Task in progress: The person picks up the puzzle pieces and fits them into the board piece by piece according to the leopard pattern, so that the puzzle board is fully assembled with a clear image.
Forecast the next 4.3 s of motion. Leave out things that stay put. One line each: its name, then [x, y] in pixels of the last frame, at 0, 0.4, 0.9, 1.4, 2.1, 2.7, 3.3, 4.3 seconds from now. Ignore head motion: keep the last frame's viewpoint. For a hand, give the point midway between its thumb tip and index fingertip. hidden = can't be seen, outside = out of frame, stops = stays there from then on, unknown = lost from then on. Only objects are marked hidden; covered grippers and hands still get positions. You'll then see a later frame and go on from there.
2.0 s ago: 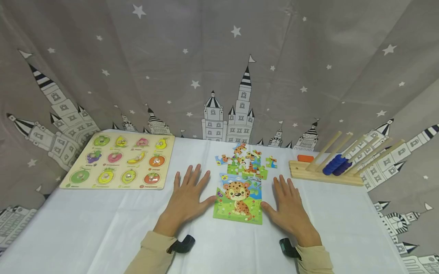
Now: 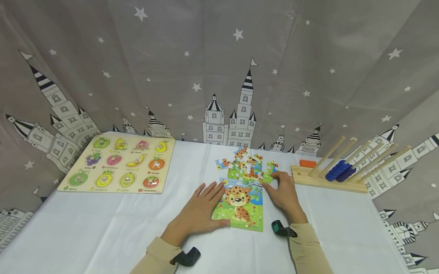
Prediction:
green corner puzzle piece with leopard tail: [267, 177] [268, 178] [254, 201] [254, 215] [255, 220] stops
left hand: [220, 203] [222, 206] [226, 210] [227, 209] unknown
right hand: [260, 179] [264, 178] [249, 199] [247, 212] [248, 218] [253, 209] [257, 179] [264, 167]

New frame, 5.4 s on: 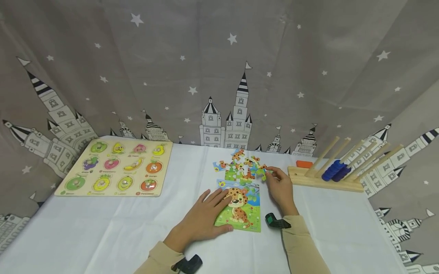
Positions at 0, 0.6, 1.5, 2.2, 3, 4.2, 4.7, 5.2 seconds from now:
blue and green edge puzzle piece with flower: [261, 172] [250, 200] [252, 204] stops
puzzle piece with leopard face: [253, 160] [253, 160] [253, 160] [253, 160] [253, 160] [253, 161] [255, 171] [256, 179]
right hand: [258, 171] [243, 197] [241, 200] [243, 202] [252, 170] [249, 160] [253, 172] [250, 175]

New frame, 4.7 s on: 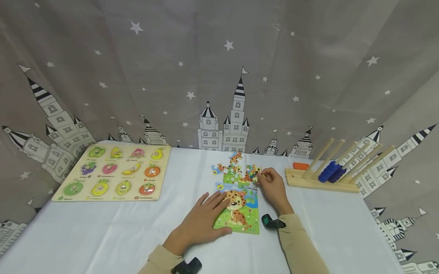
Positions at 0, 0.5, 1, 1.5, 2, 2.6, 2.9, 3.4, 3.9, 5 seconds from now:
puzzle piece with leopard face: [253, 173] [253, 181] [239, 199] [236, 204] stops
blue corner puzzle piece with foliage: [251, 171] [251, 171] [251, 171] [251, 171] [251, 171] [251, 171] [251, 171] [251, 171] [255, 169] [253, 191]
right hand: [250, 174] [248, 178] [233, 198] [231, 202] [230, 206] [231, 206] [233, 200] [248, 171] [246, 169] [245, 190]

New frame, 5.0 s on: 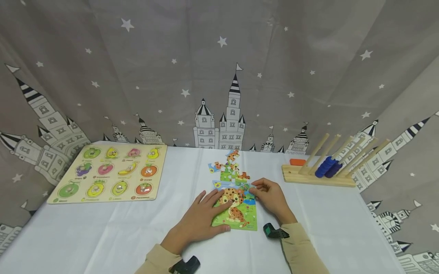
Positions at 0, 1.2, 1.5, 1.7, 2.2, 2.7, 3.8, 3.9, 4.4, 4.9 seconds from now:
green puzzle piece with leopard body: [241, 177] [241, 177] [241, 177] [241, 177] [241, 177] [242, 178] [243, 187] [241, 193] [236, 213] [233, 218]
right hand: [242, 187] [237, 190] [237, 190] [237, 190] [238, 187] [239, 174] [241, 183] [239, 190] [230, 209] [227, 212]

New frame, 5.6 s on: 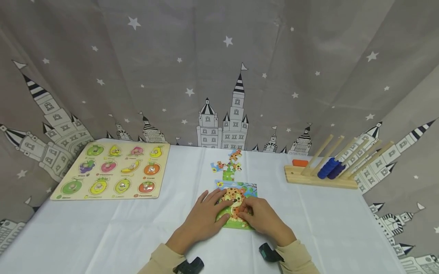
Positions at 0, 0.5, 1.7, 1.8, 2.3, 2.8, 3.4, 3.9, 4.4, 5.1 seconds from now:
puzzle piece with leopard cheek and butterfly: [235, 167] [235, 167] [235, 167] [235, 166] [234, 164] [232, 195] [223, 200] stops
right hand: [231, 214] [231, 214] [229, 166] [228, 166] [231, 164] [230, 190] [219, 199] [220, 200] [224, 202] [224, 178]

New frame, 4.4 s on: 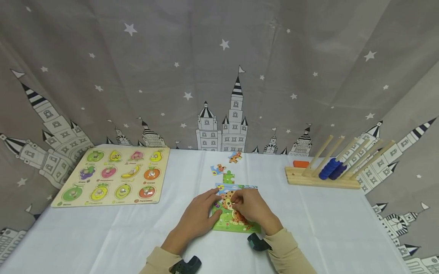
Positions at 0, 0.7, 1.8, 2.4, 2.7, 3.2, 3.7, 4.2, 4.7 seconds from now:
green grass corner puzzle piece: [228, 178] [228, 178] [230, 186] [220, 216] [219, 216] [218, 217] [219, 221] stops
left hand: [214, 204] [216, 206] [216, 213] [216, 211] [214, 209] stops
right hand: [225, 205] [225, 181] [222, 181] [213, 212] [213, 212] [214, 212] [214, 213] [214, 212] [216, 207]

